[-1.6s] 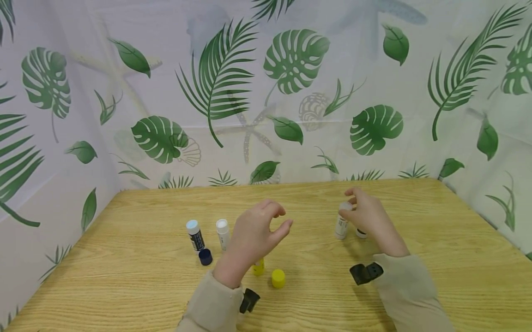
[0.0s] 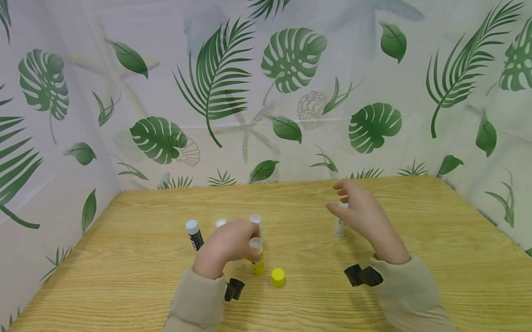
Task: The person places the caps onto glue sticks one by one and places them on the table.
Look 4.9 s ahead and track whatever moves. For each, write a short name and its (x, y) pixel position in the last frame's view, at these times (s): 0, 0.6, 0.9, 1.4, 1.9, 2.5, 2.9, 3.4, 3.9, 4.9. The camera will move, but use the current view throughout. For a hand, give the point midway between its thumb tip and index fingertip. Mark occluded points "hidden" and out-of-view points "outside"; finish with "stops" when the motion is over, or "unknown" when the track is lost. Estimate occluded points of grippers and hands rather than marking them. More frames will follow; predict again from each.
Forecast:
yellow glue stick: (258, 257) (258, 258) (257, 251) (263, 225) (259, 216) (260, 210) (262, 209) (263, 209) (262, 210) (264, 214)
left hand: (265, 245) (266, 246) (266, 240) (273, 223) (270, 215) (273, 207) (274, 203) (276, 203) (276, 206) (277, 209)
right hand: (333, 193) (332, 194) (333, 194) (330, 194) (326, 196) (306, 212) (289, 230) (281, 252) (282, 262) (283, 269)

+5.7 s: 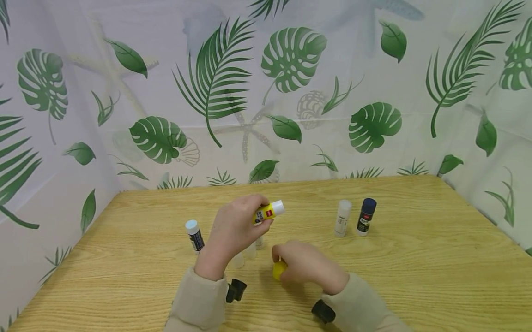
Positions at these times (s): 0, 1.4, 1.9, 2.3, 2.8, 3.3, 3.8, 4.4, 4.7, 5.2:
yellow glue stick: hidden (266, 214) (267, 215) (270, 217) (273, 219) (273, 218) (274, 218) (280, 217) (282, 219) (285, 217)
yellow cap: (279, 270) (294, 209) (293, 209) (292, 210) (290, 212) (290, 212) (292, 211) (296, 209) (298, 210) (295, 203)
right hand: (286, 262) (301, 206) (300, 206) (299, 206) (297, 208) (298, 205) (302, 206) (307, 204) (309, 203) (303, 197)

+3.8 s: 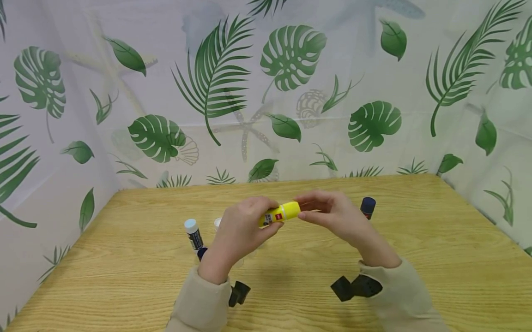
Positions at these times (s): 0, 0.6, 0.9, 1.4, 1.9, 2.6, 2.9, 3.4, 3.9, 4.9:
yellow glue stick: (274, 217) (279, 216) (281, 218) (284, 216) (285, 215) (299, 212) (305, 208) (314, 213) (317, 219) (316, 221)
yellow cap: (291, 210) (295, 208) (297, 208) (294, 202) (296, 201) (309, 193) (313, 192) (317, 198) (319, 203) (317, 206)
left hand: (287, 211) (292, 210) (295, 211) (298, 213) (299, 213) (292, 209) stops
right hand: (301, 205) (306, 203) (308, 202) (303, 196) (300, 198) (311, 191) (314, 190) (319, 195) (321, 199) (319, 202)

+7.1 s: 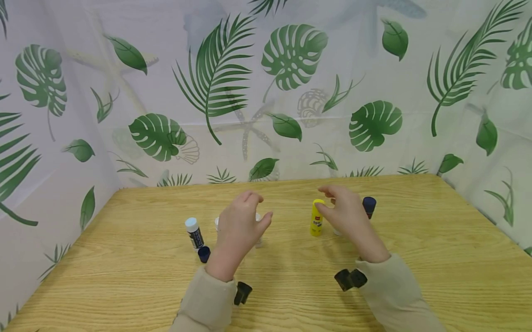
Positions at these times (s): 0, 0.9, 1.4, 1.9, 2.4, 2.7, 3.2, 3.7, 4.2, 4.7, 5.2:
white glue stick: (258, 231) (258, 231) (258, 228) (259, 225) (256, 208) (253, 205) (250, 200) (248, 198) (241, 197) (239, 198) (241, 201)
left hand: (276, 204) (268, 218) (266, 221) (268, 219) (268, 207) (263, 206) (260, 199) (260, 194) (253, 196) (252, 196) (256, 199)
right hand: (321, 195) (315, 197) (315, 197) (315, 197) (314, 198) (312, 199) (307, 200) (293, 201) (279, 200) (269, 213) (257, 236)

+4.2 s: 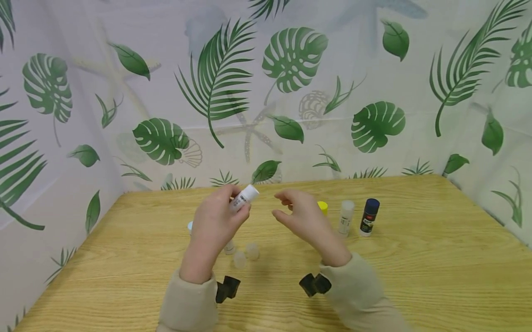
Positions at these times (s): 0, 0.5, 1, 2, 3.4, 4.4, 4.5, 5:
white glue stick: (241, 200) (241, 201) (244, 205) (248, 209) (251, 209) (253, 211) (254, 211) (258, 212)
translucent cap: (253, 252) (253, 252) (253, 252) (254, 254) (274, 230) (278, 199) stops
left hand: (255, 198) (254, 199) (258, 202) (263, 206) (263, 207) (266, 208) stops
right hand: (282, 202) (271, 216) (260, 239) (266, 249) (282, 224) (289, 196) (288, 197) (286, 200)

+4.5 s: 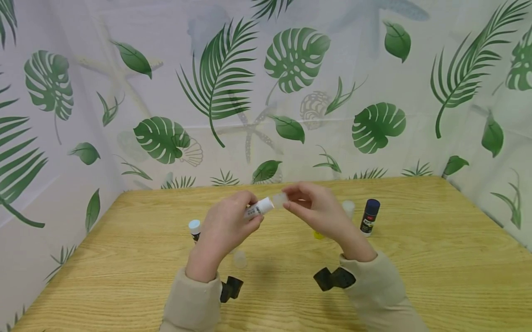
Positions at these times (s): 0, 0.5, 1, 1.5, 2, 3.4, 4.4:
white glue stick: (255, 210) (259, 212) (261, 212) (262, 212) (263, 212) (264, 212) (273, 218)
left hand: (268, 208) (271, 210) (272, 210) (273, 209) (274, 209) (277, 209) (287, 208)

